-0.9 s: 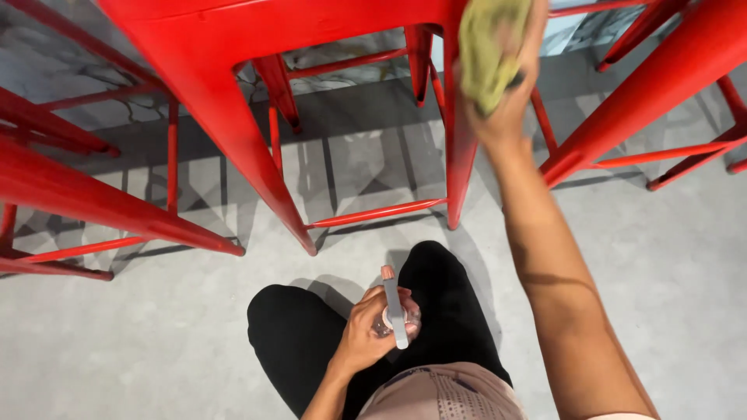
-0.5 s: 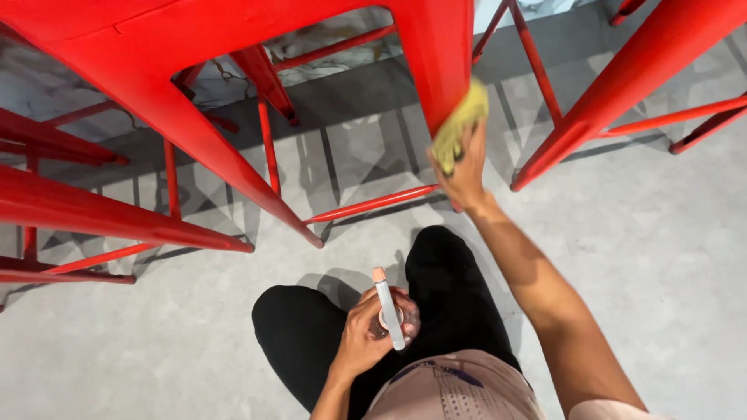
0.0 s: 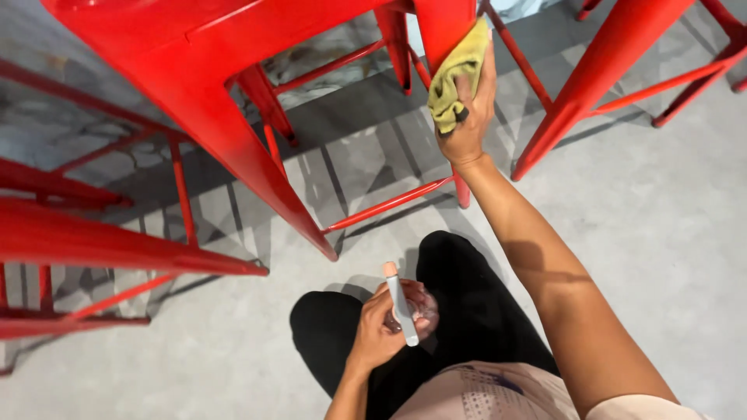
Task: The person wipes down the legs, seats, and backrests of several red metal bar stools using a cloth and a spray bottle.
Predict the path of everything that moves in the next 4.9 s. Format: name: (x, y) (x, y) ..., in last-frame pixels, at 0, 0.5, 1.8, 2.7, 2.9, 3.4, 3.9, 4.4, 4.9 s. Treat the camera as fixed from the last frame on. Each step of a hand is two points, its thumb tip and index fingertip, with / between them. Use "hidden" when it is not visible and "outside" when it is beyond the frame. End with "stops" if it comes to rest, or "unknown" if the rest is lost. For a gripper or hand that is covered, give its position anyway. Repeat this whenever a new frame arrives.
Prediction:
yellow-green cleaning cloth: (458, 76) (476, 102) (446, 117) (387, 199) (401, 189) (389, 195) (449, 92) (470, 154) (432, 23)
pink spray bottle with grey trigger head: (406, 310) (397, 286) (394, 253) (355, 300) (359, 304) (360, 309) (375, 301) (386, 301) (413, 298)
left hand: (429, 324)/(419, 302) (409, 304)/(411, 281) (413, 270)/(402, 248) (379, 315)/(363, 291) (383, 320)/(369, 298) (384, 326)/(369, 302) (399, 320)/(385, 295) (407, 319)/(398, 296) (428, 311)/(427, 285)
right hand: (438, 86)/(454, 66) (459, 105)/(472, 83) (447, 126)/(459, 89) (387, 213)/(377, 196) (387, 194)/(393, 186) (382, 218)/(379, 198) (434, 111)/(480, 79) (469, 159)/(462, 151) (414, 61)/(420, 7)

